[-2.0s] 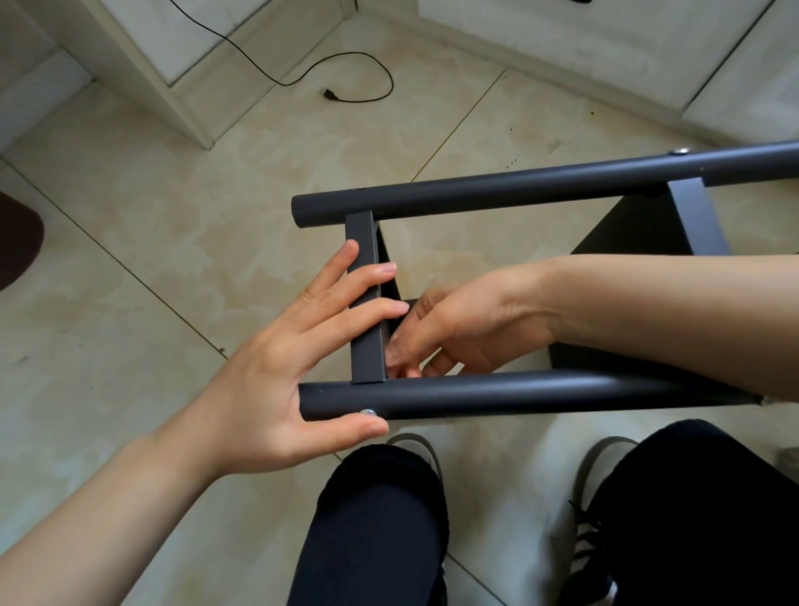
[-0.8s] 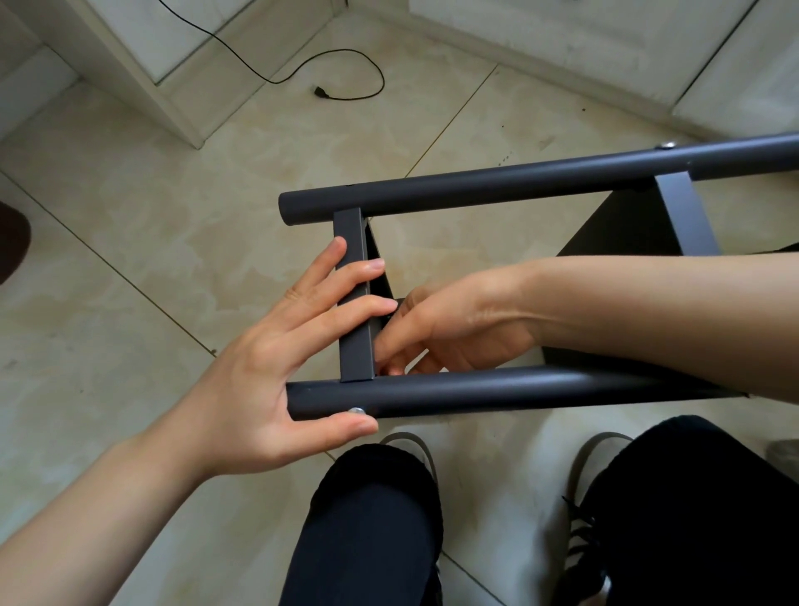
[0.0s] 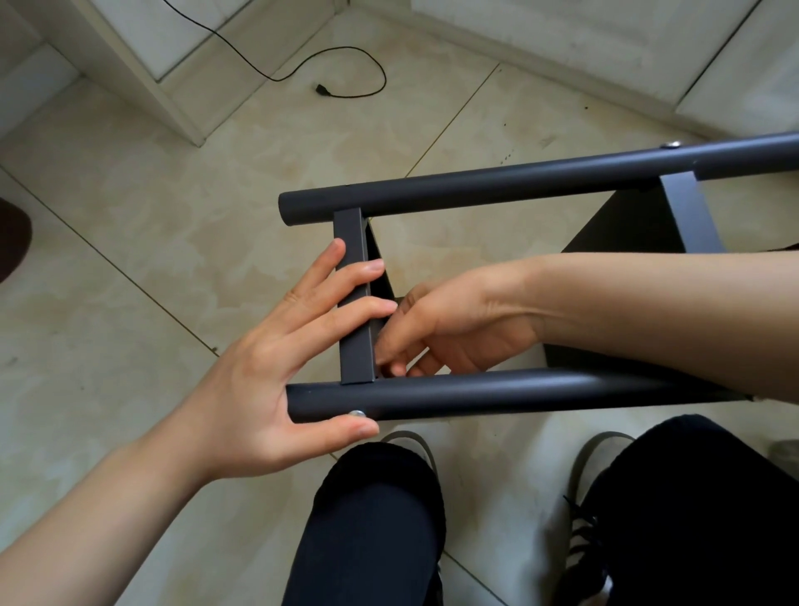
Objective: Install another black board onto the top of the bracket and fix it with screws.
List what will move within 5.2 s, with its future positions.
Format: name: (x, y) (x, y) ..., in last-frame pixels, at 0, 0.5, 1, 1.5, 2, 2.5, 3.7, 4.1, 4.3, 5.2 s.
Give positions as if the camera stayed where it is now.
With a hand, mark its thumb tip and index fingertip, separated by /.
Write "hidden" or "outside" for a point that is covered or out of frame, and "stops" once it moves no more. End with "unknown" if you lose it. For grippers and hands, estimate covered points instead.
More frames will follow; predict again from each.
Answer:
black three-tier shelf rack: (633, 237) (633, 237) (632, 235) (633, 239) (634, 239) (663, 304) (713, 269) (798, 196) hidden hidden
left hand: (384, 403)/(392, 299) (386, 397)/(389, 294) (387, 397)/(394, 294) (388, 393)/(390, 297) (388, 394)/(391, 294) (380, 406)/(380, 289) (373, 292)/(367, 269) unknown
right hand: (369, 366)/(378, 377) (368, 366)/(378, 378) (368, 361)/(372, 374) (368, 365)/(367, 379) (369, 363)/(390, 372) (423, 349)/(418, 369) (501, 287)/(485, 291) outside unknown

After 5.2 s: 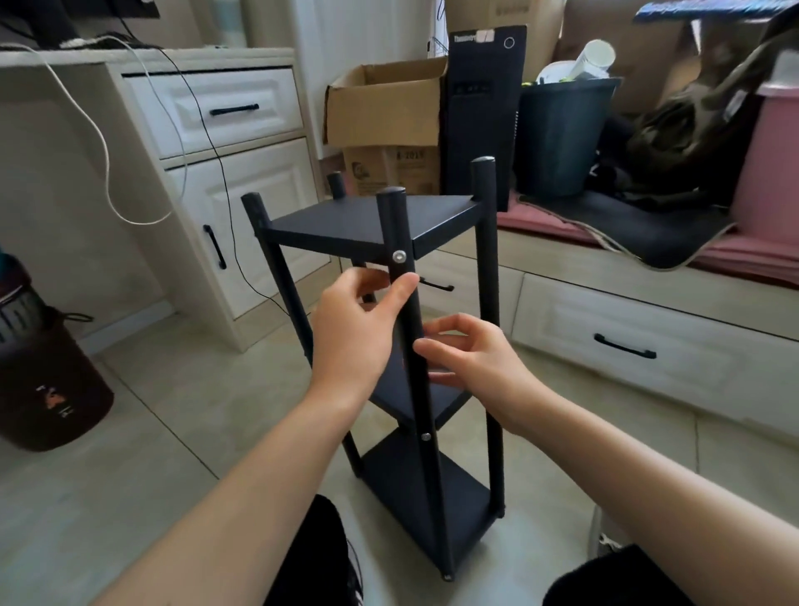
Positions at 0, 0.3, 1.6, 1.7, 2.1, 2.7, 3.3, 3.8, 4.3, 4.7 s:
black three-tier shelf rack: (406, 381) (426, 375) (485, 346) (489, 350) (494, 378) (507, 380) (515, 387) (515, 390) (525, 396) (529, 397)
left hand: (414, 271)/(396, 268) (417, 281)/(416, 279) (409, 268)/(431, 262) (414, 276)/(436, 269) (424, 311)/(445, 310) (514, 336)/(549, 276) (533, 299)/(554, 268) (545, 307)/(560, 279) (601, 336)/(566, 282) (608, 326)/(565, 281)
right hand: (415, 341)/(418, 331) (509, 297)/(517, 300) (535, 352)/(543, 331) (541, 360)/(547, 340) (555, 394)/(564, 375) (647, 318)/(634, 256) (623, 284)/(608, 248) (618, 282)/(604, 248) (623, 293)/(618, 264) (643, 413)/(638, 402)

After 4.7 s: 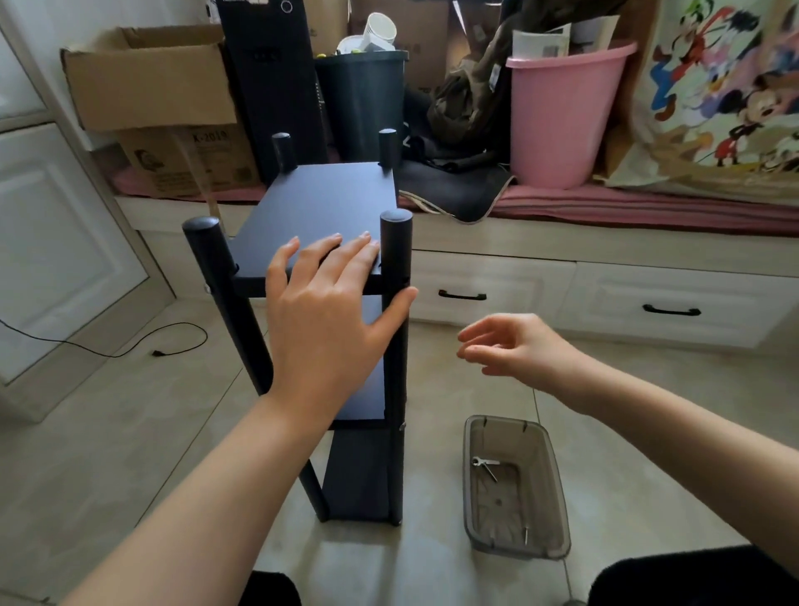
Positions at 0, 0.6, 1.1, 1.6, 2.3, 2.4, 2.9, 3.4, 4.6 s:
black three-tier shelf rack: (356, 369) (382, 367) (394, 341) (395, 345) (360, 362) (353, 365) (346, 375) (337, 378) (346, 378)
left hand: (406, 280)/(366, 244) (415, 271)/(383, 251) (422, 273)/(383, 266) (424, 271)/(385, 266) (427, 293)/(389, 259) (427, 295)/(387, 261) (423, 307)/(388, 270) (406, 316)/(372, 279) (417, 312)/(382, 281)
right hand: (462, 350)/(457, 341) (504, 483)/(503, 485) (497, 468)/(493, 475) (495, 464)/(491, 467) (491, 331)/(476, 344) (470, 306)/(454, 310) (391, 207)/(393, 253) (369, 231)/(392, 263) (392, 179)/(401, 184)

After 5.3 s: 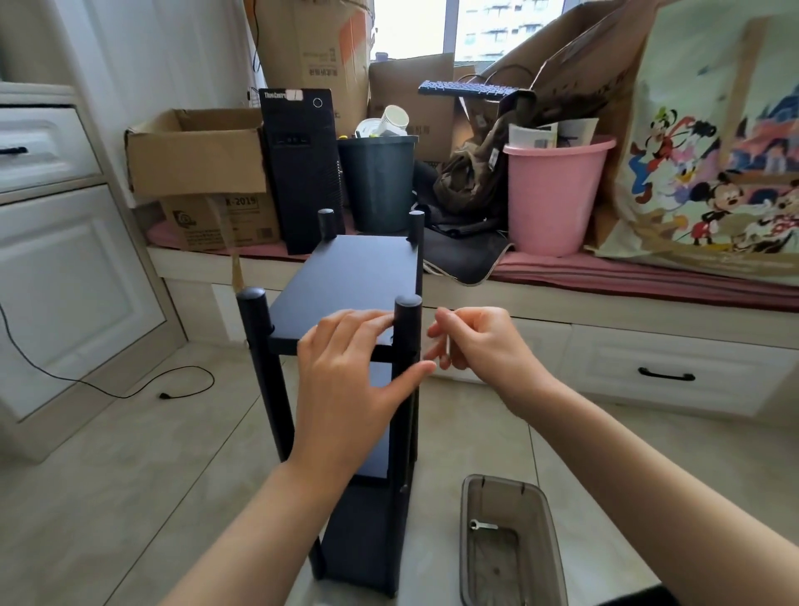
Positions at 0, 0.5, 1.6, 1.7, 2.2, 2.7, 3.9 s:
left hand: (435, 362)/(391, 324) (386, 362)/(384, 350) (389, 352)/(404, 346) (391, 351)/(406, 346) (391, 351)/(409, 343) (388, 351)/(406, 344) (388, 352)/(403, 340)
right hand: (438, 310)/(428, 337) (440, 352)/(433, 362) (425, 374)/(431, 367) (421, 376)/(426, 368) (416, 369)/(421, 361) (413, 366)/(421, 360) (406, 359)/(421, 363)

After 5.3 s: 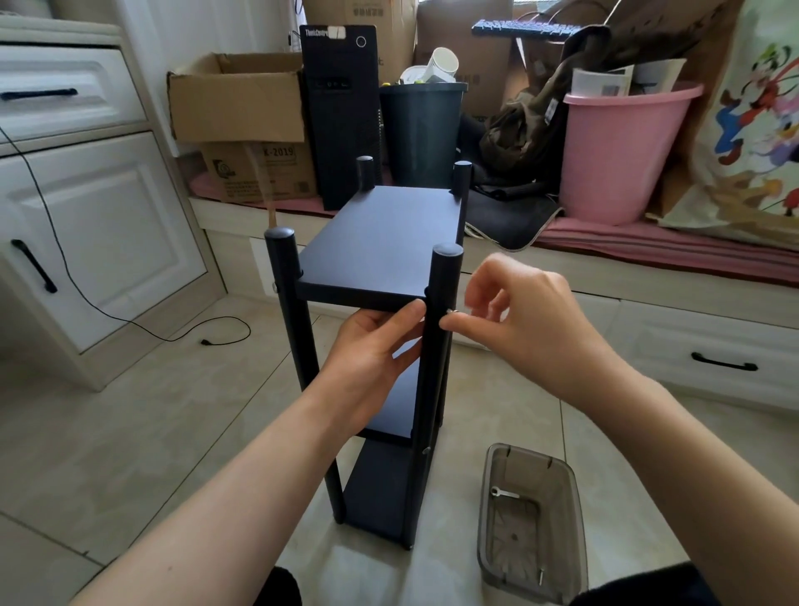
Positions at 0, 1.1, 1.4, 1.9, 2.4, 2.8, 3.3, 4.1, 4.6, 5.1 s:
black three-tier shelf rack: (390, 385) (387, 385) (392, 382) (387, 382) (399, 380) (411, 377) (422, 369) (434, 363) (430, 362) (411, 375)
left hand: (419, 303)/(439, 297) (426, 308)/(433, 301) (419, 301)/(394, 312) (452, 304)/(422, 276) (452, 305)/(415, 268) (449, 300)/(413, 270) (439, 298)/(412, 278) (446, 292)/(417, 276) (445, 294)/(417, 278) (452, 301)/(419, 274)
right hand: (436, 320)/(470, 305) (444, 312)/(449, 263) (447, 320)/(439, 263) (452, 271)/(437, 277) (467, 309)/(452, 323) (511, 437)/(506, 446) (521, 553)/(524, 556) (501, 561)/(500, 554) (512, 532)/(508, 528) (481, 395)/(473, 396)

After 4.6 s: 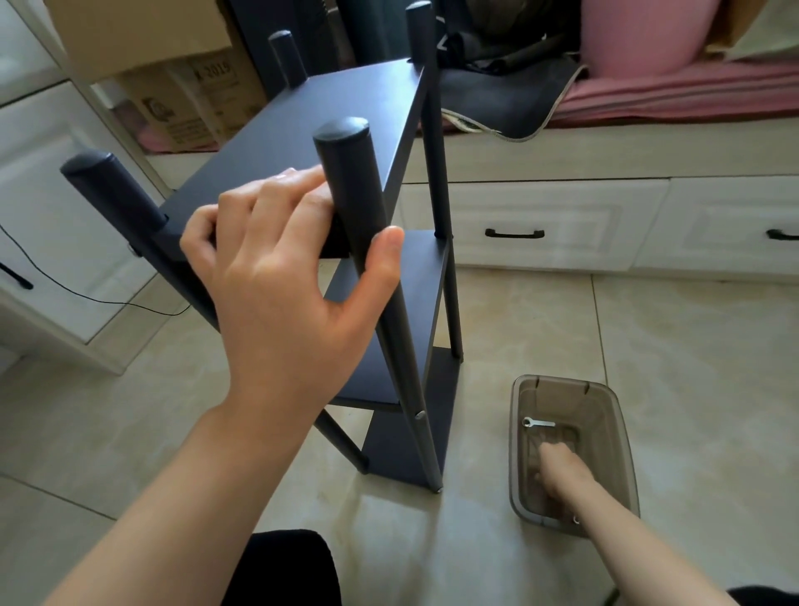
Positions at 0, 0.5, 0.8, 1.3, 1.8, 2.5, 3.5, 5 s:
black three-tier shelf rack: (381, 319) (354, 342) (332, 334) (208, 323) (219, 354) (278, 386) (277, 380) (293, 382)
silver screw: hidden hidden hidden hidden hidden hidden (223, 498) (232, 512)
left hand: (377, 211)/(346, 195) (389, 222)/(347, 187) (344, 209)/(310, 175) (75, 185)/(101, 220) (87, 379)/(96, 382) (203, 496)/(208, 476) (227, 498)/(206, 451) (238, 502)/(231, 469)
right hand: (547, 465)/(544, 460) (486, 334)/(477, 337) (406, 330)/(393, 343) (270, 301)/(263, 314) (249, 336)/(247, 346) (299, 401)/(300, 411) (263, 438)/(253, 438) (237, 492)/(236, 500)

